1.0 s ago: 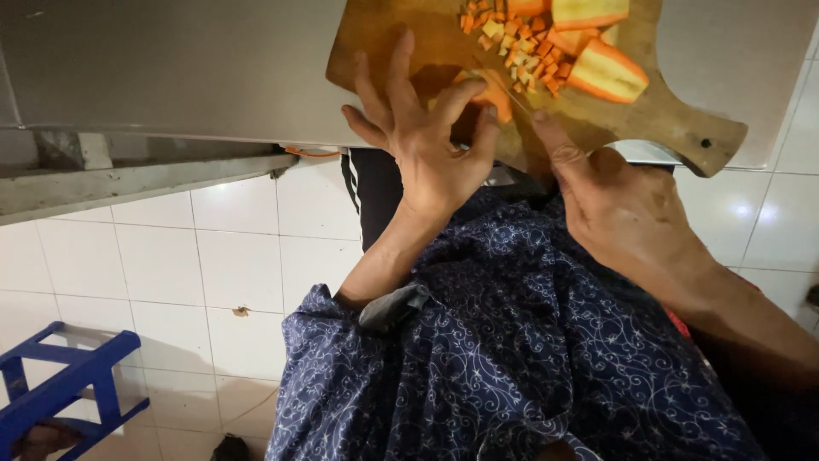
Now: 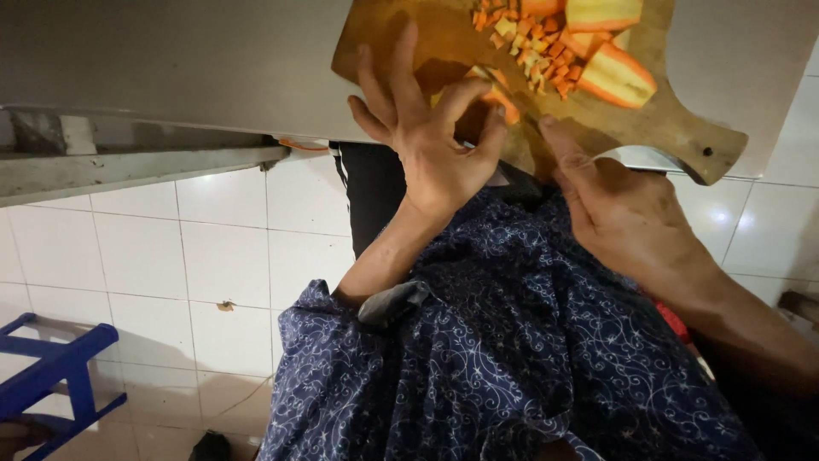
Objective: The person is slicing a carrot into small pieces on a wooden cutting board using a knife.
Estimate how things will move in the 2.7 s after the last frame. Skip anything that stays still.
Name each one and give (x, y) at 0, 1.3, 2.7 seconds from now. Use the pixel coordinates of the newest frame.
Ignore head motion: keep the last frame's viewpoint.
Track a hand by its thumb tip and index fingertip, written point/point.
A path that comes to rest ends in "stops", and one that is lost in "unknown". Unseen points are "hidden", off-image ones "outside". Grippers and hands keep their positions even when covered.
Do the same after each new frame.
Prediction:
small knife with yellow handle: (530, 115) (503, 98) (540, 142)
left hand: (498, 110)/(492, 94) (493, 108)/(478, 96) (489, 123)/(477, 68)
right hand: (569, 178)/(549, 124) (564, 175)/(530, 113) (573, 202)/(565, 138)

